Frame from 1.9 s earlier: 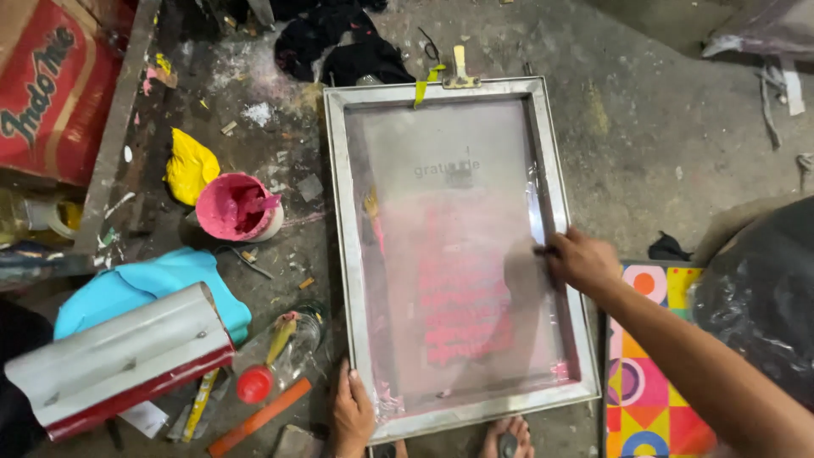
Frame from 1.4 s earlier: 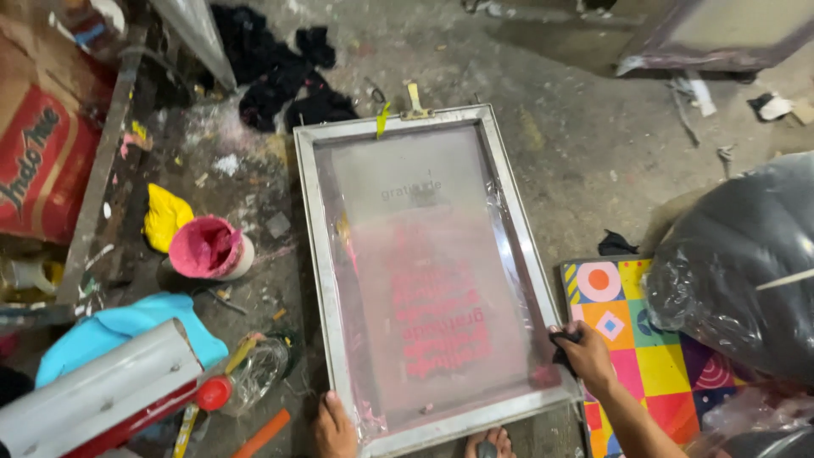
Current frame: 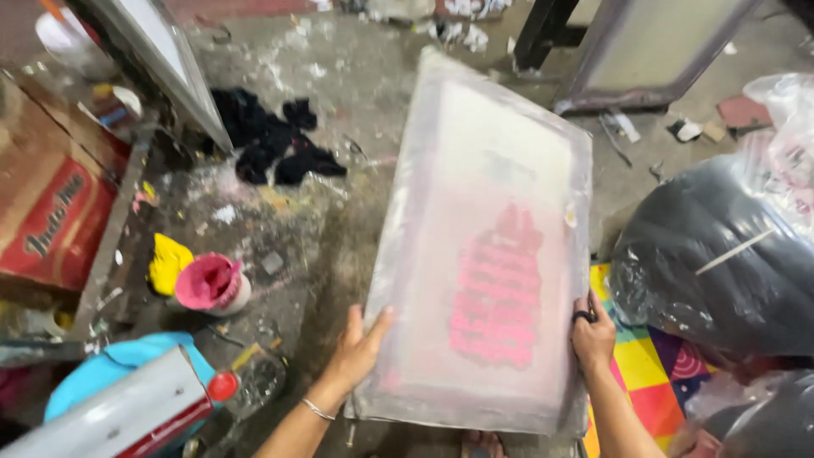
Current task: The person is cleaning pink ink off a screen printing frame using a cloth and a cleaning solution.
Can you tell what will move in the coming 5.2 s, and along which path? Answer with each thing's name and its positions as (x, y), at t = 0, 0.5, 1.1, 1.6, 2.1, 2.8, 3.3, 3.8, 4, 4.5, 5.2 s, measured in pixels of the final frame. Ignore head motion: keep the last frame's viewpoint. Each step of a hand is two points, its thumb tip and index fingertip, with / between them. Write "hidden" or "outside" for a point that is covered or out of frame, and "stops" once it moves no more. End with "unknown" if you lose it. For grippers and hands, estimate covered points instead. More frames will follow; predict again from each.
aluminum screen printing frame: (483, 254) (413, 310) (409, 302) stops
small black cloth: (584, 316) (517, 327) (546, 327) (462, 340) (433, 363) (431, 356) (458, 328) (448, 301) (405, 352) (415, 280) (356, 354)
plastic bottle with red cap: (251, 382) (251, 382) (251, 382) (351, 356) (353, 405) (331, 414) (304, 394) (233, 335) (240, 347) (230, 350) (230, 350)
left hand: (388, 319)/(359, 309) (330, 408)/(306, 418) (292, 384)/(250, 392) (347, 404)/(326, 342) (357, 449)/(345, 386) (334, 454)/(330, 388) (312, 427)/(293, 371) (276, 337)/(208, 325) (278, 340)/(210, 348) (322, 417)/(301, 417) (321, 419)/(303, 406)
right hand: (581, 302)/(589, 291) (510, 317)/(519, 305) (556, 322)/(566, 298) (476, 300)/(448, 311) (433, 330)/(413, 337) (426, 325)/(414, 336) (457, 311)/(446, 302) (440, 306)/(434, 297) (404, 381)/(387, 348) (417, 293)/(410, 268) (380, 363)/(357, 346)

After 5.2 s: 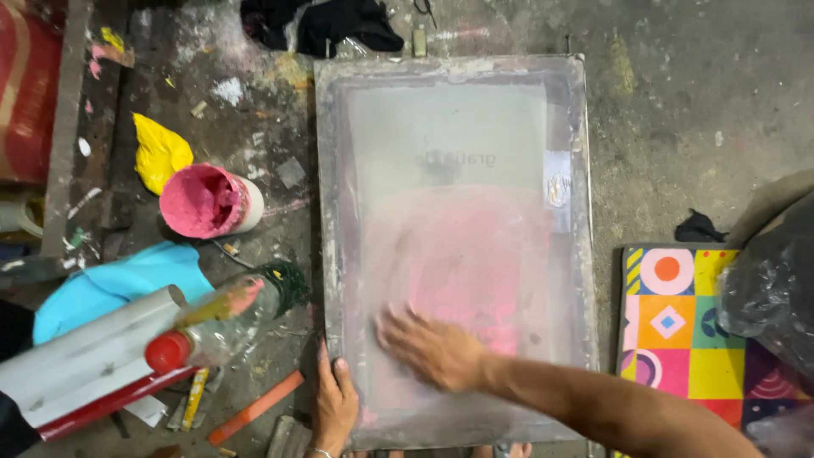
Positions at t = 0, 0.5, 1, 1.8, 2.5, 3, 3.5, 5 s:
small black cloth: (388, 326) (411, 331) (445, 327) (465, 354) (427, 263) hidden hidden hidden
right hand: (416, 343)/(390, 315) (430, 357)/(401, 320) (452, 361)/(428, 329) (463, 408)/(455, 348) (409, 351)/(419, 266) (381, 395)/(369, 324) (402, 419)/(368, 368) (407, 392)/(368, 405)

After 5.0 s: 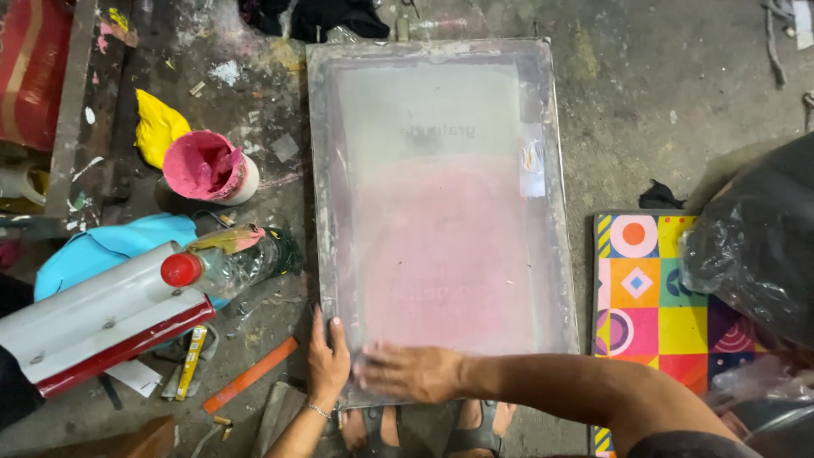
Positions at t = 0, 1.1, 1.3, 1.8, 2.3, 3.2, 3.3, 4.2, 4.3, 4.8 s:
small black cloth: hidden (409, 312) (451, 301) (391, 230) (351, 255) (368, 256) (367, 256) (410, 256) (415, 256) hidden
plastic bottle with red cap: (232, 261) (232, 261) (232, 261) (259, 291) (306, 385) (309, 371) (308, 372) (235, 274) stops
left hand: (335, 321)/(318, 304) (317, 303)/(248, 296) (303, 264)/(223, 273) (310, 289)/(231, 263) (343, 380)/(299, 312) (343, 369)/(316, 340) (343, 368)/(314, 337) (275, 269)/(217, 253) (290, 281)/(220, 269) (337, 326)/(325, 309)
right hand: (398, 341)/(362, 353) (394, 280)/(386, 293) (408, 276)/(412, 291) (356, 255)/(372, 231) (346, 235)/(337, 230) (375, 223)/(361, 236) (374, 223)/(360, 237) (392, 252)/(399, 253) (408, 257)/(400, 243) (394, 362)/(378, 312)

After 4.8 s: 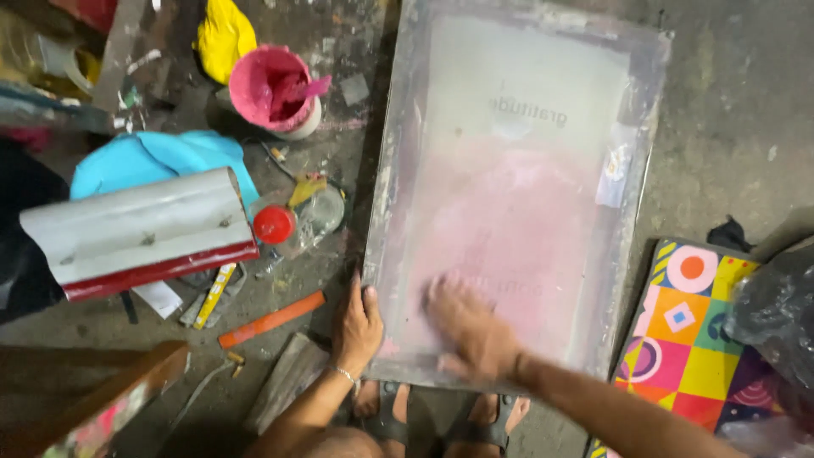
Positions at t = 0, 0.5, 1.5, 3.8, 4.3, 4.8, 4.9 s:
small black cloth: hidden hidden hidden (527, 231) (562, 179) (517, 239) (501, 308)
right hand: (428, 343)/(422, 289) (426, 293)/(406, 254) (419, 305)/(404, 296) (524, 243)/(534, 245) (539, 196)/(560, 201) (503, 271)/(514, 269) (498, 324)/(498, 312)

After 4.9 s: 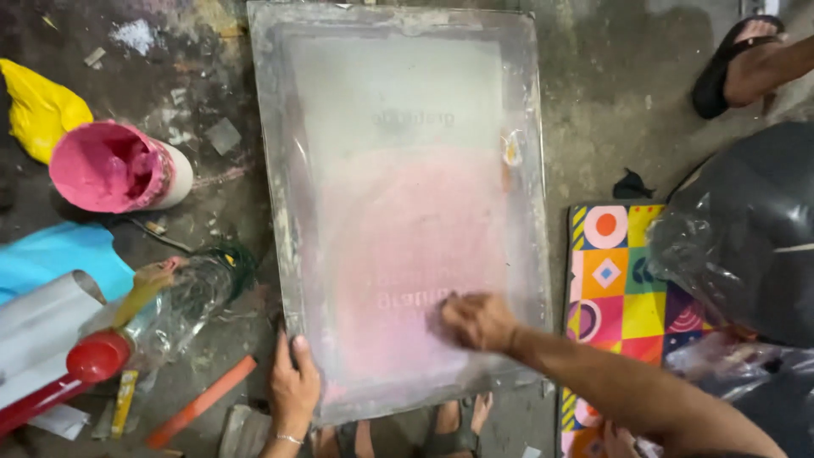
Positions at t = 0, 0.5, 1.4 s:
aluminum screen printing frame: (410, 210) (410, 210) (501, 231)
small black cloth: (445, 309) (408, 327) (677, 331)
left hand: (300, 339)/(284, 320) (302, 331)/(284, 317) (313, 297)/(319, 298)
right hand: (446, 327)/(443, 314) (403, 357)/(400, 337) (708, 316)/(650, 302)

